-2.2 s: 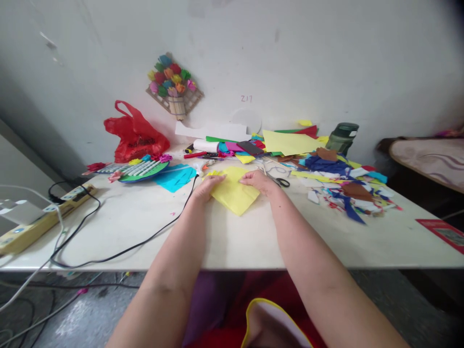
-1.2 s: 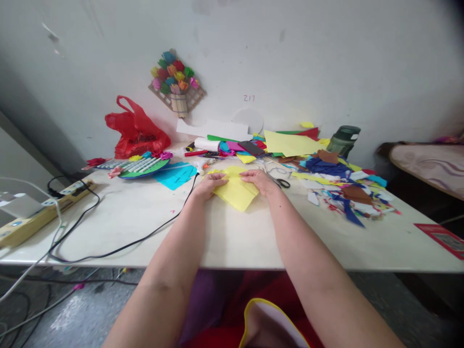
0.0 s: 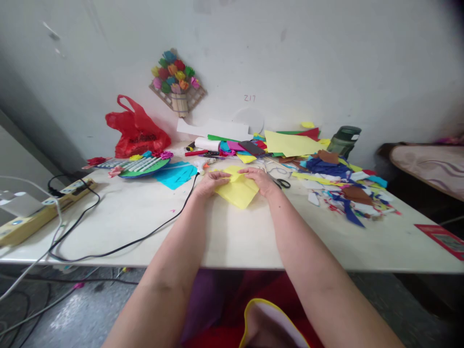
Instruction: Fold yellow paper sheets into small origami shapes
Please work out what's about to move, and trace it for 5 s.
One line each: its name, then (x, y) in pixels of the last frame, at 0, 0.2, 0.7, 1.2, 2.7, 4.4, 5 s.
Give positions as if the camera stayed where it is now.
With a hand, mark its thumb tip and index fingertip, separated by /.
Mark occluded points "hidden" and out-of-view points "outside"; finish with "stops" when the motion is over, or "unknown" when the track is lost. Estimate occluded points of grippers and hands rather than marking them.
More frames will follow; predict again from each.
right hand: (245, 177)/(239, 173) (244, 171)/(239, 172) (241, 176)/(244, 180) (240, 177)/(245, 182) (237, 180)/(241, 183) (240, 171)/(242, 173) (239, 174)/(239, 175)

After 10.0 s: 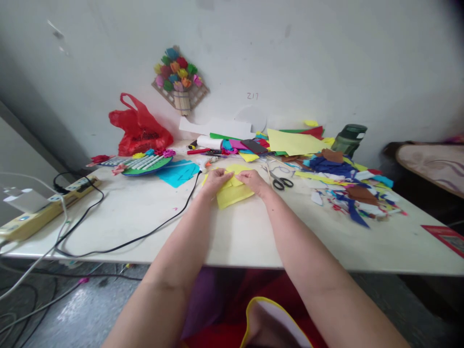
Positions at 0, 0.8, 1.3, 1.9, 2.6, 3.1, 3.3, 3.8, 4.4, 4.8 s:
yellow origami paper: (233, 191) (233, 186) (232, 181) stops
right hand: (236, 176)/(244, 181) (238, 172)/(242, 178) (241, 165)/(237, 172) (235, 176)/(235, 173) (231, 179)/(231, 177) (231, 182)/(232, 177) (231, 183)/(231, 179) (230, 182)/(231, 178) (237, 171)/(233, 171) (239, 170)/(234, 166)

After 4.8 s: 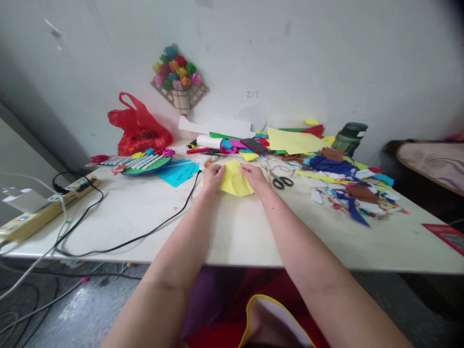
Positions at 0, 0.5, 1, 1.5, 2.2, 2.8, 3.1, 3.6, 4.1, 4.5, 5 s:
left hand: (224, 168)/(223, 175) (223, 168)/(223, 174) (223, 168)/(222, 174) (224, 167)/(222, 174) (231, 170)/(224, 177) (234, 172)/(228, 177) (235, 173)/(229, 177) (233, 172)/(228, 177) (234, 172)/(230, 176) (234, 173)/(229, 175) (231, 167)/(225, 177)
right hand: (239, 169)/(234, 166) (237, 171)/(233, 164) (237, 175)/(232, 171) (236, 176)/(231, 173) (238, 177)/(233, 177) (235, 173)/(238, 177) stops

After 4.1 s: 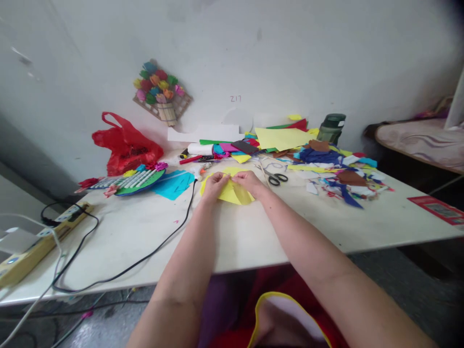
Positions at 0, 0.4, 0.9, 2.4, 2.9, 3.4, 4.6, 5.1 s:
yellow origami paper: (234, 191) (235, 191) (234, 190) (229, 177) (230, 182) (232, 184) (234, 189) (234, 189)

